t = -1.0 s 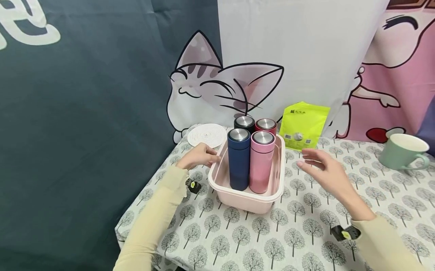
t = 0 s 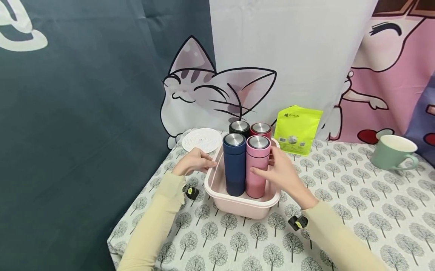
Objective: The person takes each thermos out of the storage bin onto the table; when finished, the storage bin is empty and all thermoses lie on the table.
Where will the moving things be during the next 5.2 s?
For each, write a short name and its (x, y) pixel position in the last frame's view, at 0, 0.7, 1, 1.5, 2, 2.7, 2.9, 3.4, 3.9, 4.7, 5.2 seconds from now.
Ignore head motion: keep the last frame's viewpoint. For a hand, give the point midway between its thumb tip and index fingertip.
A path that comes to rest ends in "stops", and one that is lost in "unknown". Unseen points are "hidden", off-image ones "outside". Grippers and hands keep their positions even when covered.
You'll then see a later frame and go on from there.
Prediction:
pink thermos: (257, 166) (261, 168) (264, 164) (273, 155) (300, 146) (318, 151) (317, 153) (313, 160) (311, 165) (308, 167) (308, 167)
right hand: (256, 159) (261, 159) (264, 156) (273, 146) (299, 134) (317, 142) (315, 145) (310, 151) (308, 152) (315, 152) (293, 148)

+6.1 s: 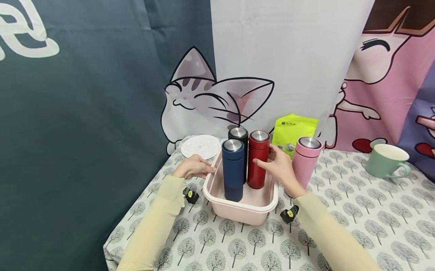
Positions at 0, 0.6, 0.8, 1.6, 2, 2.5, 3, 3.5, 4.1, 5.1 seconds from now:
red thermos: (258, 160) (260, 157) (262, 154) (280, 137) (294, 141) (304, 150) (309, 160) (318, 164) (329, 169) (334, 170)
right hand: (259, 153) (263, 150) (264, 148) (282, 135) (297, 139) (309, 146) (314, 156) (323, 158) (333, 162) (339, 165)

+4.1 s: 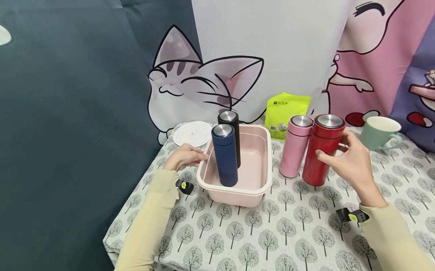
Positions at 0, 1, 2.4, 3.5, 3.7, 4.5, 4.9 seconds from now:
red thermos: (322, 151) (327, 150) (327, 158) stops
right hand: (326, 143) (332, 145) (311, 153) (268, 149) (262, 148) (235, 151) (228, 156)

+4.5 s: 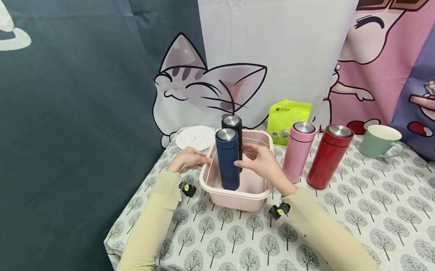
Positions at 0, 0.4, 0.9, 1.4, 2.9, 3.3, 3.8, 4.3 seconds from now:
navy blue thermos: (228, 159) (228, 159) (228, 160) (238, 159) (294, 140) (306, 146) (319, 155) (327, 164)
right hand: (238, 155) (231, 159) (229, 160) (237, 157) (296, 142) (307, 148) (319, 158) (328, 163)

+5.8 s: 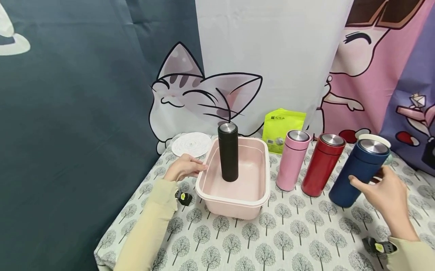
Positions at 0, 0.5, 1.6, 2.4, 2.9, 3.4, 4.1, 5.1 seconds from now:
black thermos: (228, 152) (228, 152) (228, 152) (228, 152) (228, 152) (229, 153) (231, 155) (249, 144)
right hand: (362, 173) (363, 170) (343, 168) (272, 153) (247, 150) (234, 150) (229, 153) (248, 142)

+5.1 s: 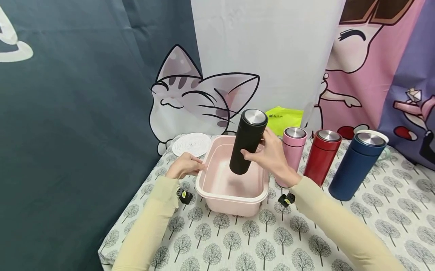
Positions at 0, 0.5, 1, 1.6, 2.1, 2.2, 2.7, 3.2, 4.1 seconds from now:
black thermos: (247, 142) (259, 144) (279, 144) (302, 154) (325, 159) (329, 159) (344, 164) (357, 170) (392, 173)
right hand: (246, 140) (258, 143) (278, 145) (304, 156) (326, 161) (330, 161) (345, 164) (358, 172) (398, 176)

